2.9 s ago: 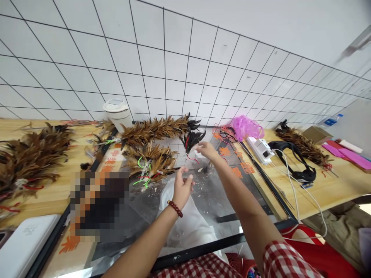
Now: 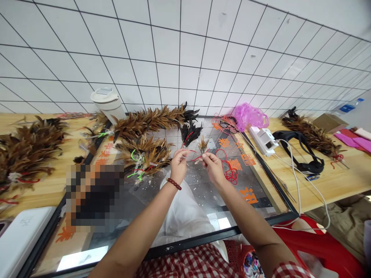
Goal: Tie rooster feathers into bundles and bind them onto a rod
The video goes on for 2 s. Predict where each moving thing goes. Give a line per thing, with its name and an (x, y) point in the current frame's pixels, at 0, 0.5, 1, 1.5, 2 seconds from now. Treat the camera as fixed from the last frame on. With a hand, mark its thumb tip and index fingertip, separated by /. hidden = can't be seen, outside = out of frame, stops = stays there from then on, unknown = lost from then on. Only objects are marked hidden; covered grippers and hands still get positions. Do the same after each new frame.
small brown feather bundle with red tie: (202, 148) (188, 155) (173, 154) (175, 156) (182, 157)
left hand: (188, 158)/(190, 155) (193, 162)/(193, 167) (180, 158)/(177, 163) (182, 160)/(178, 168) (186, 162)/(184, 160)
right hand: (203, 155)/(203, 159) (192, 163)/(192, 166) (192, 164)/(191, 166) (209, 167)/(206, 166) (295, 250)/(294, 249)

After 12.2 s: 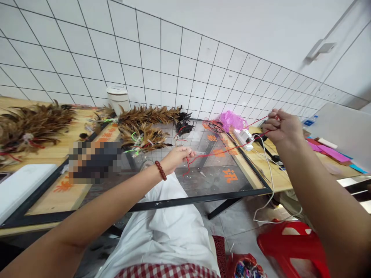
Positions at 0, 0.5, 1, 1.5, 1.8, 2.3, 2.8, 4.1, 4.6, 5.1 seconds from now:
long red string: (223, 151) (222, 159) (193, 158) (185, 161) (186, 160) (187, 161) (192, 158) (192, 158) (213, 154) (206, 155)
left hand: (191, 150)/(191, 155) (197, 157)/(196, 161) (190, 152)/(194, 152) (190, 154)/(192, 154) (188, 150)/(190, 154) (189, 146)/(191, 153) (191, 152)/(191, 150) (188, 154)/(191, 152) (185, 146)/(186, 147) (192, 149)/(192, 150)
right hand: (274, 108)/(280, 111) (252, 111)/(252, 117) (199, 168)/(198, 169) (186, 167)/(186, 167) (187, 167)/(186, 166) (188, 162)/(186, 163) (189, 151)/(190, 154) (191, 153)/(190, 154) (215, 144)/(212, 145) (199, 144)/(198, 145)

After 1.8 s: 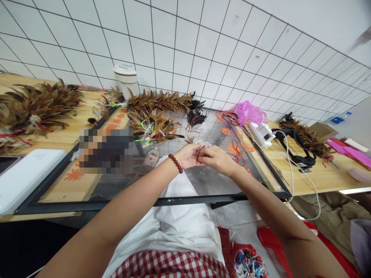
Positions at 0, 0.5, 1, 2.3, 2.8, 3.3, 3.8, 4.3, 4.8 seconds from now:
long red string: (200, 154) (202, 156) (207, 153) (207, 153) (232, 151) (225, 152) (221, 153) (220, 146) (226, 139)
left hand: (203, 144)/(206, 149) (204, 140)/(207, 148) (206, 147)/(206, 144) (203, 149)/(206, 147) (200, 139)/(201, 141) (209, 144)/(208, 144) (208, 151)/(208, 149) (177, 125)/(175, 121) (161, 119)/(157, 116)
right hand: (201, 162)/(199, 161) (203, 158)/(200, 158) (204, 146)/(205, 149) (206, 147)/(204, 148) (236, 139)/(231, 140) (219, 139)/(217, 140) (217, 138)/(218, 140) (255, 130)/(256, 133) (291, 155)/(292, 157)

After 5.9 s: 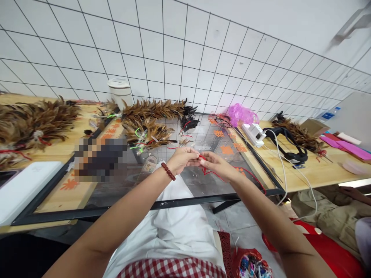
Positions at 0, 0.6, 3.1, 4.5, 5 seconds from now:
long red string: (206, 166) (217, 164) (252, 161) stops
left hand: (201, 156)/(199, 155) (212, 160)/(214, 158) (148, 174)/(154, 173) unknown
right hand: (201, 160)/(200, 158) (219, 159)/(219, 164) (186, 148)/(177, 146) stops

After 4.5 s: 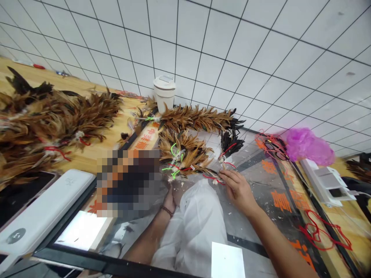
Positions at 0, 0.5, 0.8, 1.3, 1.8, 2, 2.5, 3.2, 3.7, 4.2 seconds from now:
loose tuft of brown feathers: (151, 104) (151, 104) (151, 104) (151, 104) (151, 104) (151, 104) (151, 104) (147, 100) (124, 91) hidden

